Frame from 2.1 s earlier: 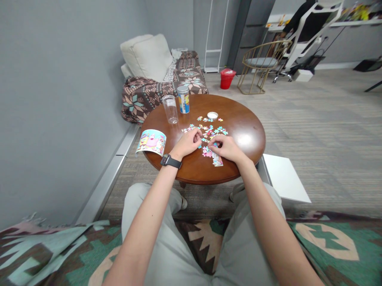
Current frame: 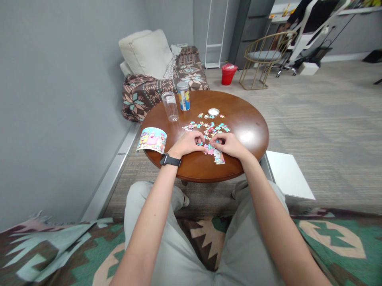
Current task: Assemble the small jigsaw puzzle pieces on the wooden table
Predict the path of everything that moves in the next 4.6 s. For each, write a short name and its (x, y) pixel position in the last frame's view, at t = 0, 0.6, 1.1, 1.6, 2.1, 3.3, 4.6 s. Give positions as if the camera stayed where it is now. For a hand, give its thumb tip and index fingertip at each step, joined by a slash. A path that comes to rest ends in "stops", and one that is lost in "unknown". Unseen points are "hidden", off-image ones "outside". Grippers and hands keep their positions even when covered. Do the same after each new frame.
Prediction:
left hand: (209, 150)/(203, 145) (209, 151)/(204, 146) (211, 155)/(210, 146) (205, 139)/(205, 140) (201, 139)/(202, 141) (198, 136)/(199, 135) (181, 130)/(185, 129)
right hand: (212, 145)/(209, 145) (214, 140)/(210, 141) (220, 134)/(215, 134) (227, 131)/(222, 131) (221, 138)/(215, 135) (228, 139)/(220, 132) (232, 136)/(226, 131)

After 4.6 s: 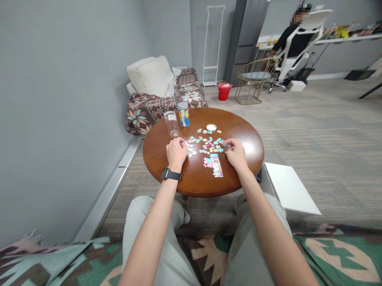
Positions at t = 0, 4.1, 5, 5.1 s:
colorful puzzle reference picture sheet: hidden (112, 154) (164, 158) (170, 160)
left hand: (181, 145)/(185, 145) (114, 141)/(116, 139) (163, 152)/(169, 155) (164, 152)/(169, 158)
right hand: (229, 150)/(223, 146) (223, 145)/(219, 148) (171, 178)/(173, 155) (175, 176)/(177, 153)

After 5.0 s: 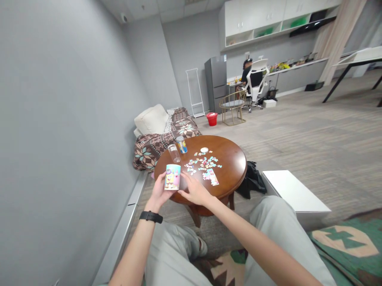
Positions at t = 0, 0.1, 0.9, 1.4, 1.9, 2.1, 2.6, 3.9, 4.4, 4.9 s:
colorful puzzle reference picture sheet: (173, 177) (177, 178) (180, 187) (181, 187) stops
small multicolored jigsaw piece: hidden hidden hidden hidden (189, 167) (195, 165) (205, 167) stops
left hand: (172, 173)/(176, 175) (172, 174)/(176, 178) (186, 185)/(185, 178) (189, 179)/(182, 172) (189, 179)/(183, 172) (189, 179)/(183, 171) (191, 177)/(192, 175) (194, 182)/(195, 182) stops
right hand: (180, 192)/(179, 174) (183, 190)/(181, 172) (190, 183)/(186, 186) (191, 165)/(190, 166) (191, 168)/(190, 168) (197, 167)/(195, 164) (205, 167)/(206, 168) (205, 172)/(205, 170) (203, 172)/(207, 171) (205, 168)/(205, 171)

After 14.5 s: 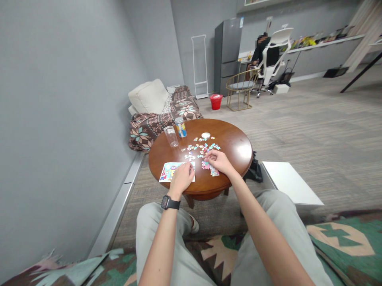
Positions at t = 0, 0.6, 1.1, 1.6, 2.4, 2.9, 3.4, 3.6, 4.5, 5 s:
left hand: (191, 170)/(192, 171) (192, 170)/(192, 171) (191, 170)/(192, 171) (191, 170)/(192, 170) (191, 170)/(192, 171) (191, 170)/(192, 171) (191, 170)/(192, 171) (191, 170)/(192, 171) (216, 178)/(214, 182) (196, 173)/(193, 176)

